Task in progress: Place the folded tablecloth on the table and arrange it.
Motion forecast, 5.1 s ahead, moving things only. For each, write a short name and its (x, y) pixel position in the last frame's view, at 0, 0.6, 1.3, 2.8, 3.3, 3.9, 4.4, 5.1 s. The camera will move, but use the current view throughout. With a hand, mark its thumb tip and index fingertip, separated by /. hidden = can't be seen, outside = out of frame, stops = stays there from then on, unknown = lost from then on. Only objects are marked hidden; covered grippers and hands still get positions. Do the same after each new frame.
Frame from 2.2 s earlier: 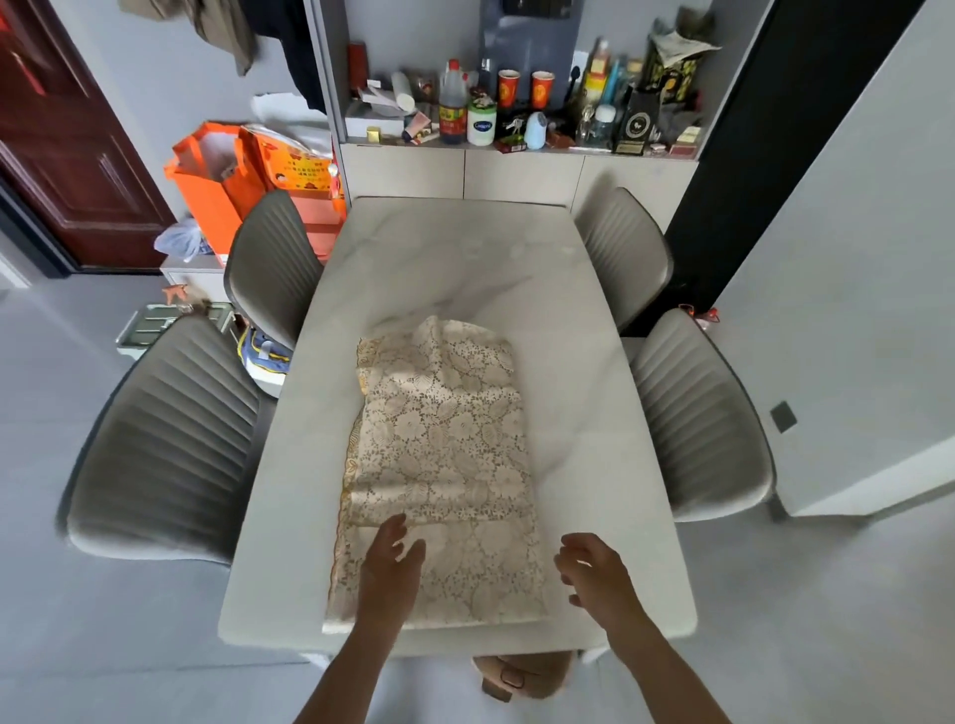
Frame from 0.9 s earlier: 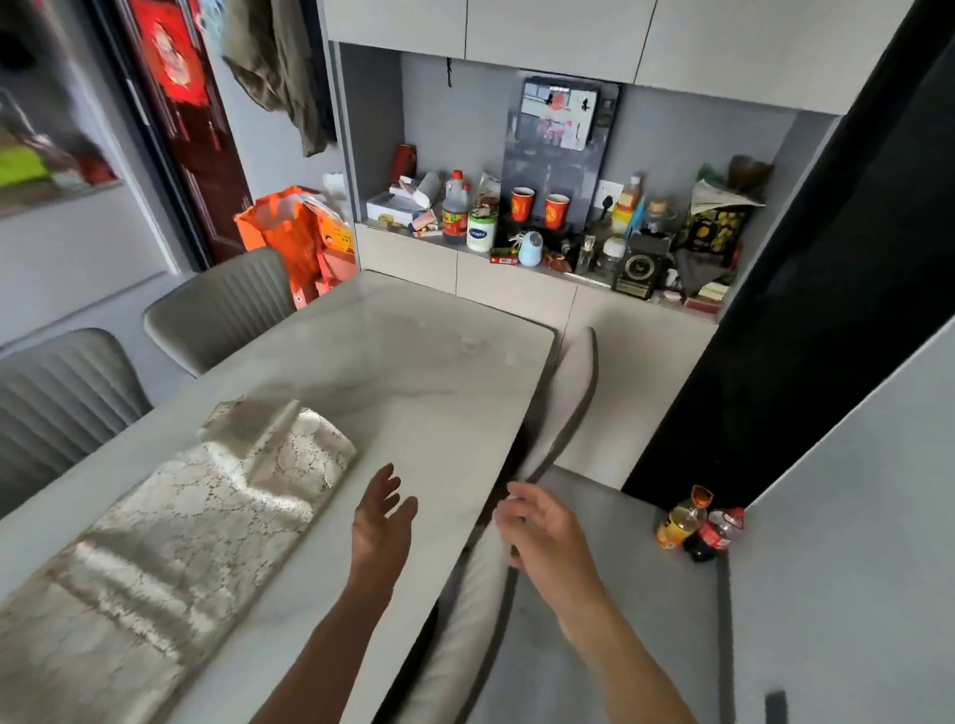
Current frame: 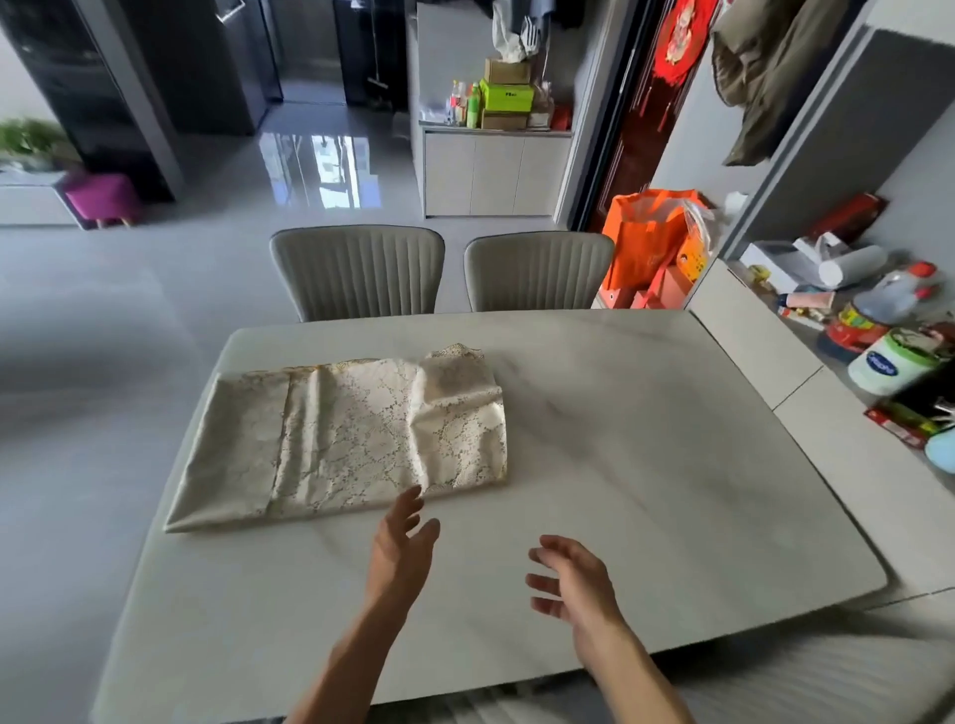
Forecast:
cream and gold lace tablecloth: (351, 436) (351, 436) (373, 443) (388, 482) (383, 479) (389, 487) (395, 494) (392, 485)
left hand: (433, 527)/(421, 489) (511, 490)/(477, 482) (476, 482)/(479, 486) (547, 567)/(545, 559) (517, 556)/(530, 566) (532, 563)/(528, 571) (549, 573)/(548, 574) (544, 553)/(533, 555)
right hand: (539, 555)/(537, 546) (549, 463)/(547, 458) (547, 464)/(540, 459) (527, 515)/(519, 505) (530, 524)/(526, 515) (535, 516)/(536, 509) (526, 470)/(537, 475) (531, 446)/(526, 450)

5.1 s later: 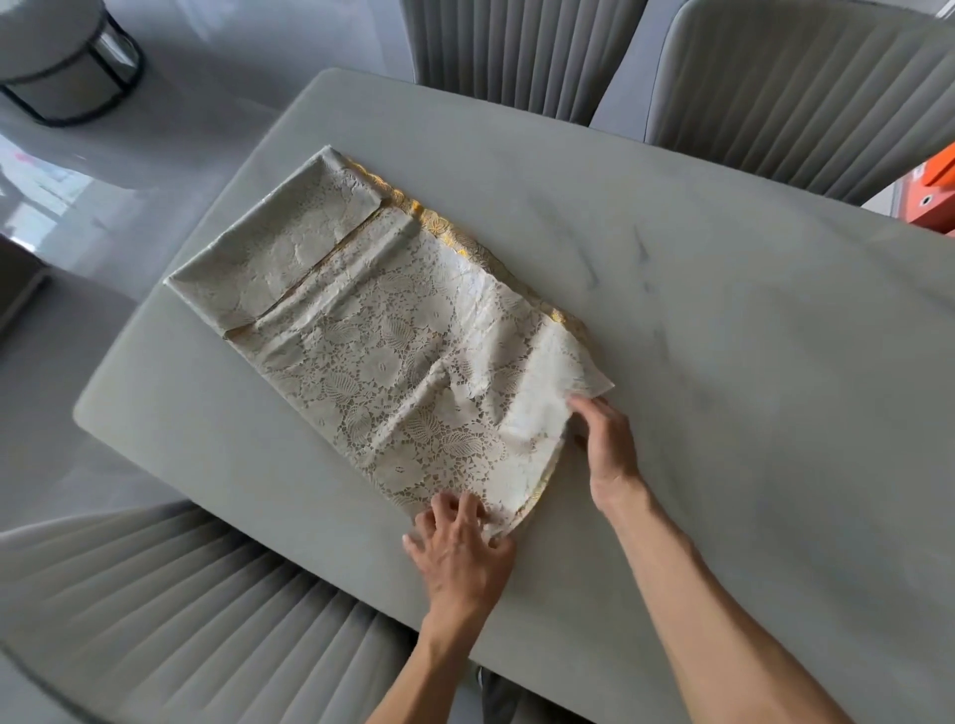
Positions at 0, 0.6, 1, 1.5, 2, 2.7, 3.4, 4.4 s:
cream and gold lace tablecloth: (395, 336) (384, 338) (384, 342) (375, 354) (364, 344) (392, 343) (423, 343) (415, 348)
left hand: (496, 527)/(485, 519) (459, 439)/(441, 446) (411, 448)/(377, 430) (576, 437)/(543, 427) (498, 425)/(484, 435) (555, 387)/(556, 385) (625, 399)/(611, 404) (613, 435)/(619, 430)
right hand: (554, 395)/(544, 397) (531, 427)/(568, 387) (545, 401)/(552, 415) (570, 342)/(552, 332) (522, 353)/(499, 360) (600, 382)/(616, 384) (630, 386)/(621, 399) (655, 408)/(662, 401)

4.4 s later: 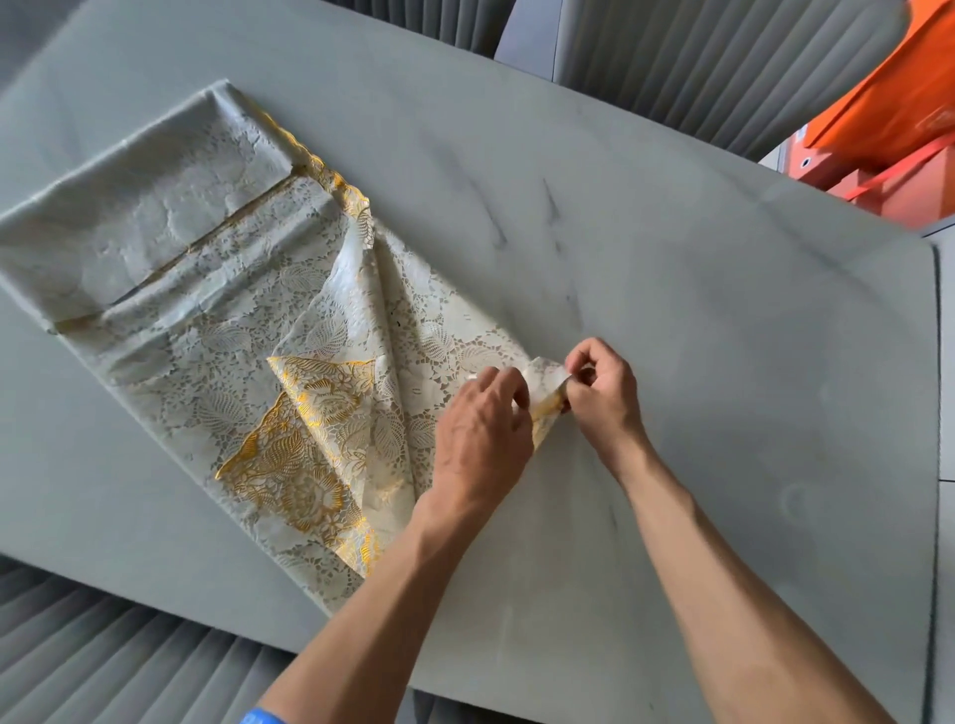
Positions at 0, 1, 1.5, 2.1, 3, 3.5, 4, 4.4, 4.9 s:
cream and gold lace tablecloth: (276, 328) (323, 341) (311, 349) (327, 353) (351, 358) (356, 365) (342, 350) (334, 357) (327, 369)
left hand: (522, 417)/(527, 412) (449, 423)/(449, 372) (347, 454)/(336, 454) (349, 470)/(280, 419) (497, 486)/(498, 463) (411, 549)/(391, 497) (472, 591)/(447, 544) (448, 615)/(432, 610) (429, 617)/(426, 627)
right hand: (566, 382)/(573, 375) (625, 393)/(624, 390) (400, 506)/(407, 467) (587, 403)/(580, 417) (540, 433)/(544, 451) (541, 399)/(578, 377) (566, 410)/(586, 396) (470, 597)/(472, 598) (455, 608)/(459, 609)

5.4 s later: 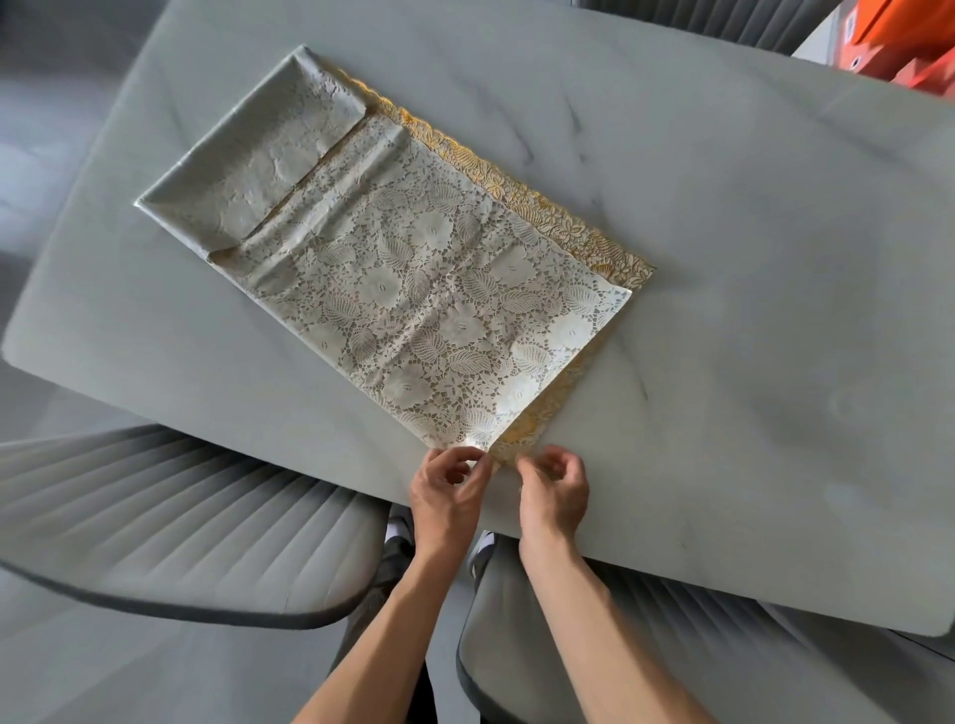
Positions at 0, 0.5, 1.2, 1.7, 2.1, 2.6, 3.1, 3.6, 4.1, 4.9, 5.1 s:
cream and gold lace tablecloth: (392, 264) (394, 263) (393, 262) (396, 262) (396, 273) (397, 282) (450, 285) (435, 268) stops
left hand: (489, 456)/(489, 462) (483, 454)/(482, 459) (486, 456)/(484, 458) (494, 455)/(491, 448) (487, 480)/(482, 472) (480, 481)/(459, 465) (535, 469)/(533, 475) (329, 364)/(304, 292) (83, 359)/(65, 258) outside outside
right hand: (514, 455)/(532, 452) (507, 438)/(512, 452) (507, 445)/(512, 454) (495, 441)/(490, 447) (496, 445)/(451, 481) (489, 424)/(490, 448) (605, 397)/(611, 394) (394, 372)/(440, 330) (35, 393)/(105, 333) outside outside

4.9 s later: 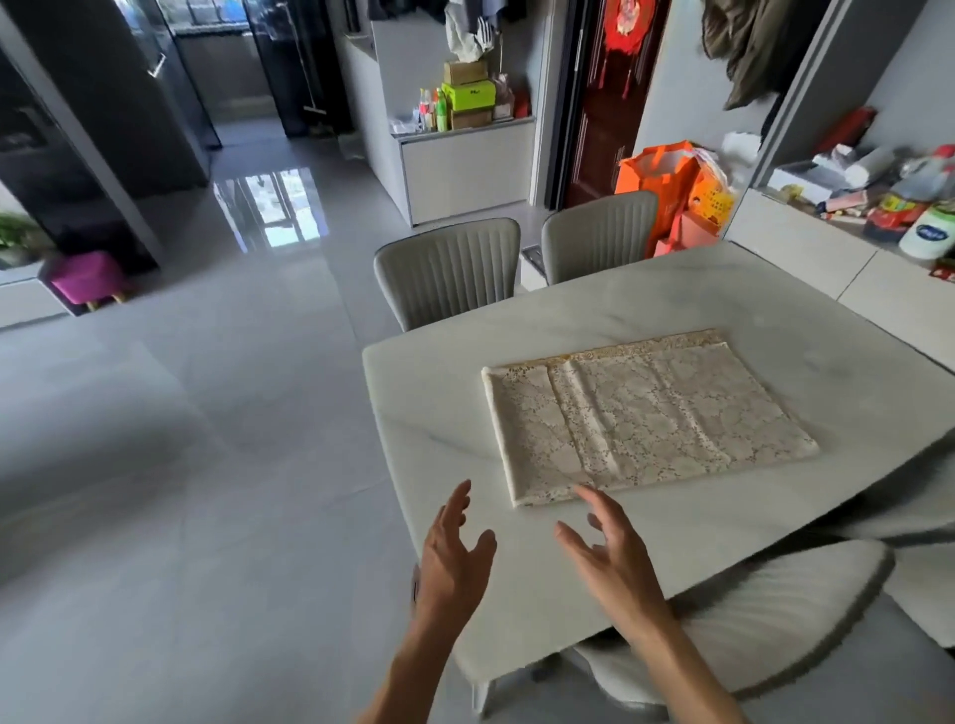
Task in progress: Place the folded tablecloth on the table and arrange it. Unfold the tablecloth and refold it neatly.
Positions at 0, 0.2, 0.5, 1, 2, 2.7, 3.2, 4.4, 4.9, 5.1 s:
cream and gold lace tablecloth: (634, 413) (634, 413) (634, 413) (620, 420) (556, 425) (536, 388) (515, 366) (575, 451) (559, 431) (556, 423)
left hand: (491, 535)/(468, 480) (413, 486)/(406, 438) (413, 437)/(420, 400) (460, 381)/(477, 363) (442, 362)/(455, 368) (455, 347)/(457, 343) (529, 370)/(532, 374) (447, 372)/(443, 352) (465, 386)/(483, 373) (464, 402)/(480, 392)
right hand: (556, 525)/(565, 486) (482, 483)/(504, 457) (480, 461)/(503, 446) (539, 450)/(571, 450) (486, 485)/(514, 496) (511, 440)/(528, 437) (538, 349)/(554, 362) (602, 562)/(631, 565) (604, 555)/(605, 559) (605, 562)/(608, 558)

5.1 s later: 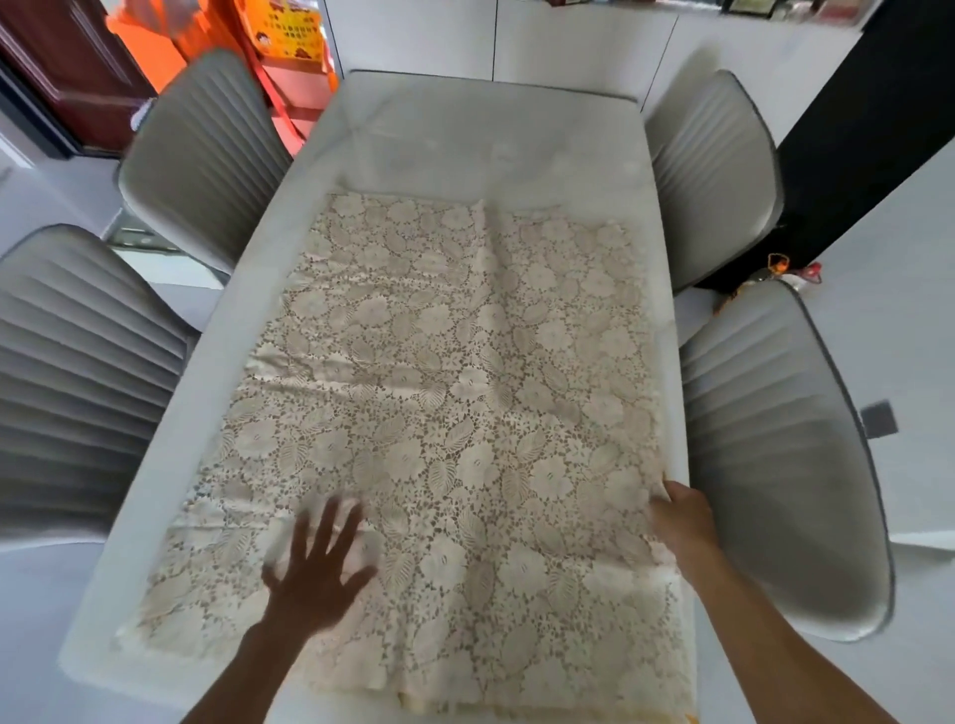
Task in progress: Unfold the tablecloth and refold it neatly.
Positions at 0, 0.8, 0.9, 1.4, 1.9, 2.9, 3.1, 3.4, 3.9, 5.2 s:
cream and gold lace tablecloth: (448, 425) (444, 431) (444, 431) (444, 431) (444, 431) (463, 405) (464, 410) (477, 401) (473, 393) (480, 403)
left hand: (378, 563)/(348, 503) (604, 584)/(579, 515) (625, 567)/(593, 498) (811, 446)/(759, 387) (730, 335)/(687, 305) (629, 264)/(637, 259) (625, 250)/(631, 247) (631, 233)/(634, 231) (653, 270)/(657, 279) (593, 424)/(597, 424)
right hand: (658, 507)/(644, 496) (677, 512)/(671, 471) (695, 489)/(682, 447) outside (884, 225)/(862, 211) (634, 216)/(624, 223) (634, 231)/(638, 229) (644, 219)/(650, 210) (625, 205)/(626, 204) (563, 123)/(558, 119)

